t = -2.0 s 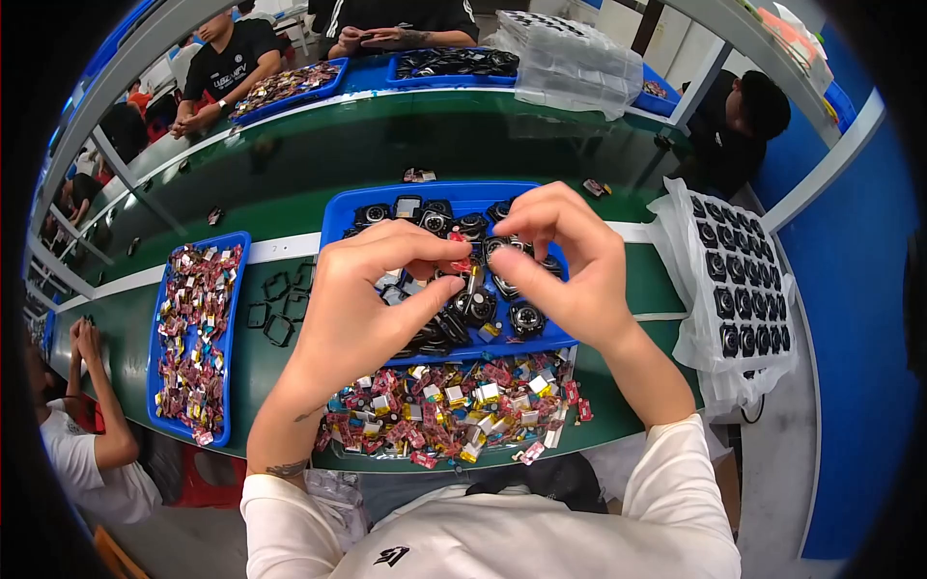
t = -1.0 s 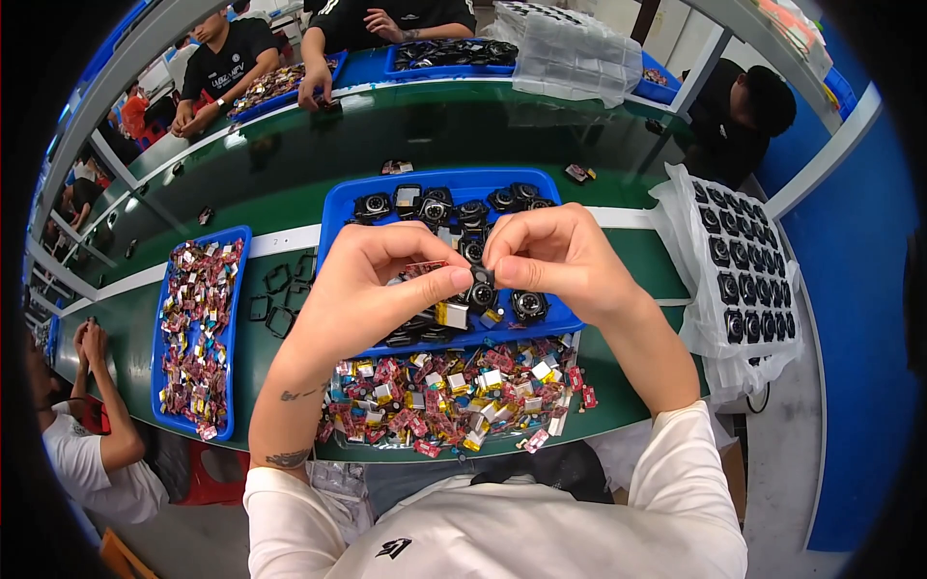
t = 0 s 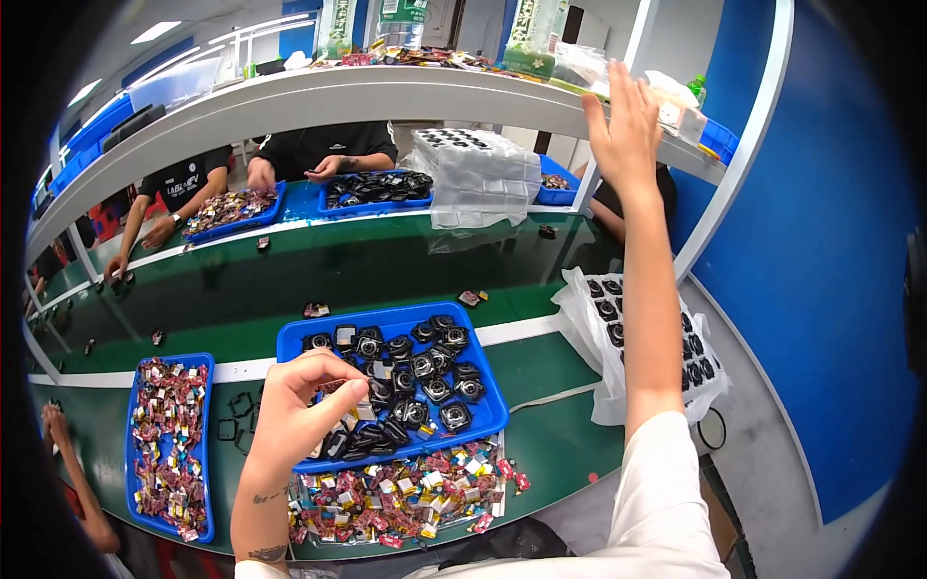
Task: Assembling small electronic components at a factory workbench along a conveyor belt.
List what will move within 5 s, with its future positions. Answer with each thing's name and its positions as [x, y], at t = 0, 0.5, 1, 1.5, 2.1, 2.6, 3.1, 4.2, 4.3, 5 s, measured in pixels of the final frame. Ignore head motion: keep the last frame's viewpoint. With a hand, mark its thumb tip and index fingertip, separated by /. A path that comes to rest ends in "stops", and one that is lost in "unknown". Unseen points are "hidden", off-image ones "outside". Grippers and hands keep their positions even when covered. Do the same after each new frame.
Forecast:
smartphone in yellow-green case: [577, 88] [591, 96] [625, 88] [622, 86] [605, 82] [563, 80] hidden hidden hidden hidden
black watch casing: hidden hidden hidden hidden hidden hidden hidden [388, 352] [375, 351] [366, 364]
left hand: [362, 386]/[362, 384] [362, 392]/[362, 389] [370, 394]/[368, 395] [372, 398]/[370, 398] [374, 399]/[372, 397] [373, 393]/[370, 392] [369, 381]/[368, 382] [354, 363]/[350, 369] stops
right hand: [597, 93]/[614, 72] [623, 115]/[621, 101] [668, 119]/[676, 119] [665, 114]/[674, 115] [658, 97]/[666, 91] [589, 106]/[593, 77] [428, 368]/[426, 346] [388, 343]/[384, 330] [386, 349]/[386, 338] [374, 371]/[364, 346]

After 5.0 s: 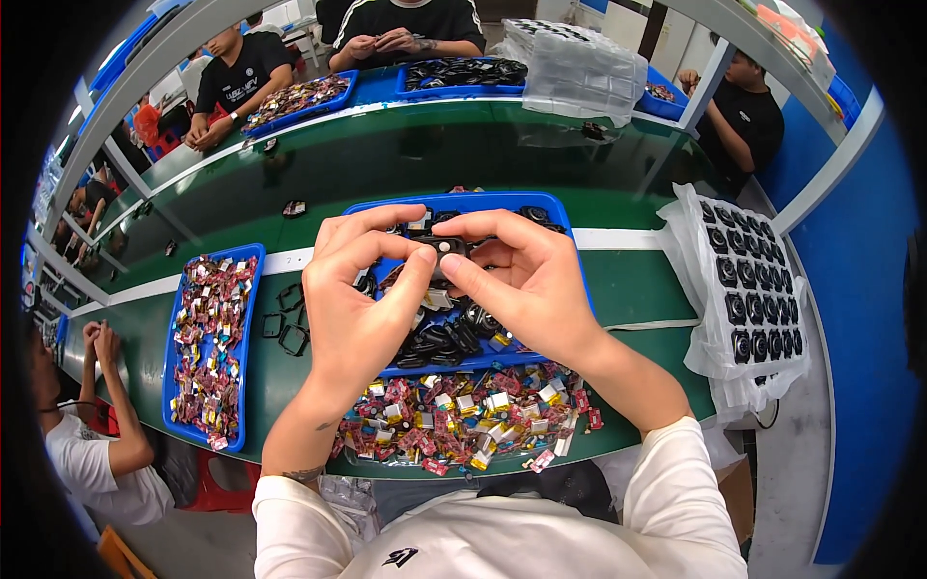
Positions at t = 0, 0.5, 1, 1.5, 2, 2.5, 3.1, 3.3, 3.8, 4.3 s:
red circuit board with battery: [406, 275] [433, 251] [462, 249] [465, 230] [585, 201] [584, 206] [583, 207] [583, 208] [567, 209] [567, 209]
black watch casing: [440, 255] [467, 234] [484, 238] [467, 223] [587, 197] [586, 202] [585, 203] [585, 204] [564, 206] [564, 206]
left hand: [423, 257]/[421, 256] [431, 260]/[425, 241] [451, 264]/[444, 253] [445, 236]/[421, 248] [342, 237]/[334, 242] stops
right hand: [451, 264]/[440, 231] [476, 225]/[477, 208] [477, 245]/[495, 233] [483, 220]/[479, 201] [608, 189]/[612, 191] stops

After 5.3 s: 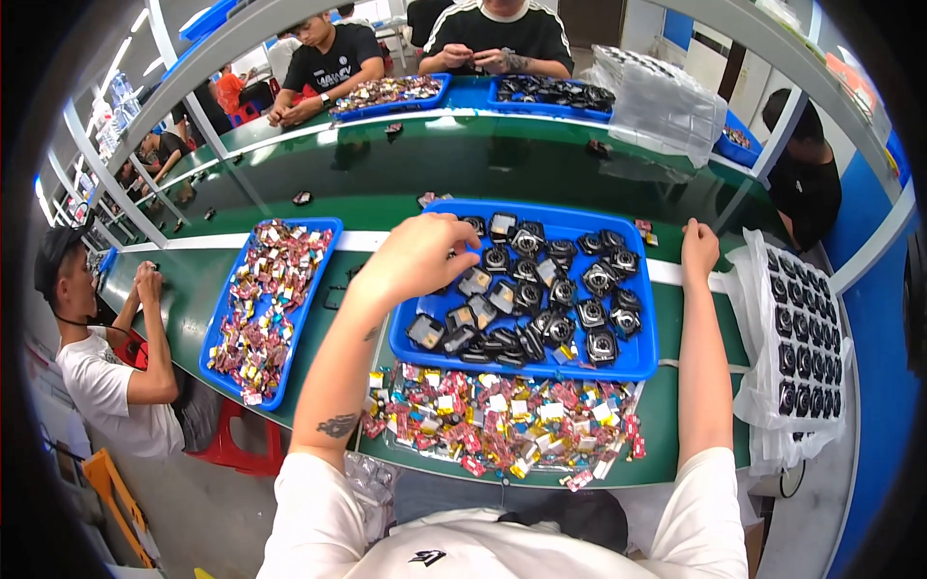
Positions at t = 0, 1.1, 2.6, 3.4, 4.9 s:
red circuit board with battery: hidden [493, 318] [527, 264] [498, 270] [480, 269]
left hand: [471, 264]/[471, 250] [475, 327]/[474, 316] [541, 275]/[540, 264] [538, 272]/[536, 277] [514, 267]/[508, 259]
right hand: [694, 220]/[689, 230] [540, 309]/[518, 249] [565, 252]/[570, 232] [574, 251]/[582, 238] [523, 280]/[519, 247]

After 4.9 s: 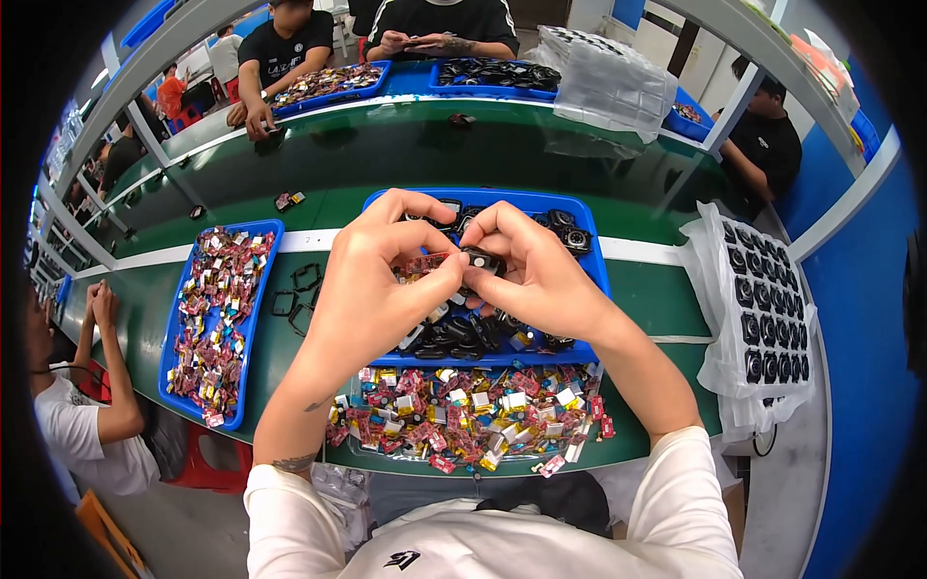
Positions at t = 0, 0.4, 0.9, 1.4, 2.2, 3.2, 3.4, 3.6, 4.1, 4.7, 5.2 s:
red circuit board with battery: [423, 266] [422, 267] [455, 235] [483, 240] [484, 231] [478, 234] [476, 240] [481, 262] [591, 163] [623, 209] [595, 215]
black watch casing: [482, 262] [480, 263] [486, 240] [492, 227] [494, 226] [487, 229] [486, 236] [490, 256] [592, 161] [621, 209] [597, 212]
left hand: [458, 262]/[452, 253] [459, 260]/[453, 255] [465, 246]/[462, 231] [470, 248]/[469, 249] [469, 240]/[465, 243] [469, 242]/[461, 247] [464, 244]/[457, 251] [468, 258]/[468, 264] [234, 161]/[247, 133] [166, 172]/[183, 139] [203, 171]/[223, 208]
right hand: [470, 273]/[462, 238] [466, 276]/[453, 248] [493, 238]/[473, 219] [499, 233]/[487, 214] [491, 242]/[482, 213] [498, 239]/[490, 213] [502, 250]/[488, 235] [507, 275]/[492, 271] [610, 167]/[601, 167] [634, 203]/[638, 205] [494, 315]/[470, 312]

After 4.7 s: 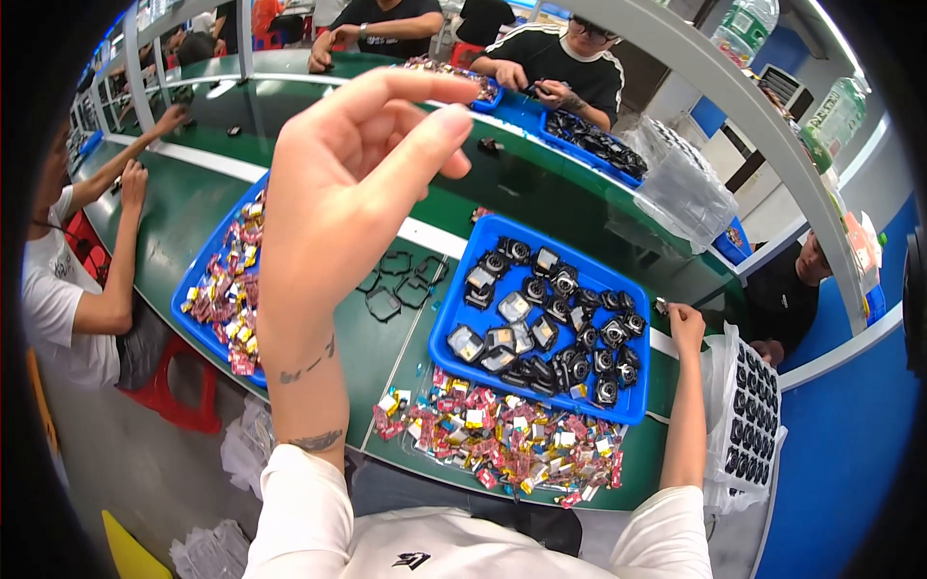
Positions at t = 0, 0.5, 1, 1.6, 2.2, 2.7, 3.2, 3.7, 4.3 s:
red circuit board with battery: hidden hidden hidden [390, 399] [360, 342] [546, 490] [616, 411] [649, 324] [635, 330]
left hand: [463, 113]/[474, 90] [523, 155]/[502, 196] [401, 386]/[409, 368] [379, 415]/[376, 387] [359, 349]/[358, 335] [525, 505]/[530, 490] [614, 426]/[610, 410] [641, 329]/[634, 321] [626, 331]/[621, 316]
right hand: [674, 304]/[675, 306] [573, 364]/[557, 356] [578, 448]/[577, 445] [572, 464]/[570, 463] [577, 483]/[573, 480] [541, 499]/[544, 488] [619, 403]/[620, 399] [660, 311]/[660, 308] [652, 317]/[645, 315]

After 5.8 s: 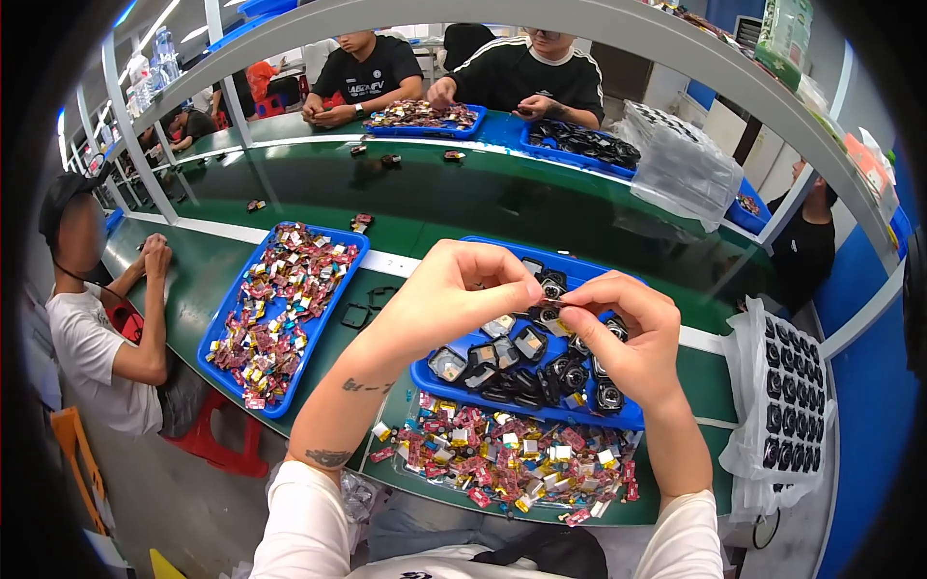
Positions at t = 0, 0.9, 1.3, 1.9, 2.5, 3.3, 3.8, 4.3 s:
red circuit board with battery: [547, 303] [534, 312] [535, 309] [538, 315] [523, 309] [540, 296] [517, 301] [505, 291]
left hand: [542, 289]/[535, 298] [552, 318]/[549, 302] [563, 325]/[561, 315] [569, 336]/[565, 327] [559, 323]/[556, 319] [566, 309]/[558, 308] [555, 311]/[551, 309] [539, 296]/[529, 301]
right hand: [567, 312]/[570, 300] [581, 303]/[579, 297] [589, 318]/[592, 319] [597, 304]/[595, 309] [553, 356]/[554, 326] [562, 331]/[565, 321] [560, 310]/[554, 296] [568, 295]/[566, 263]

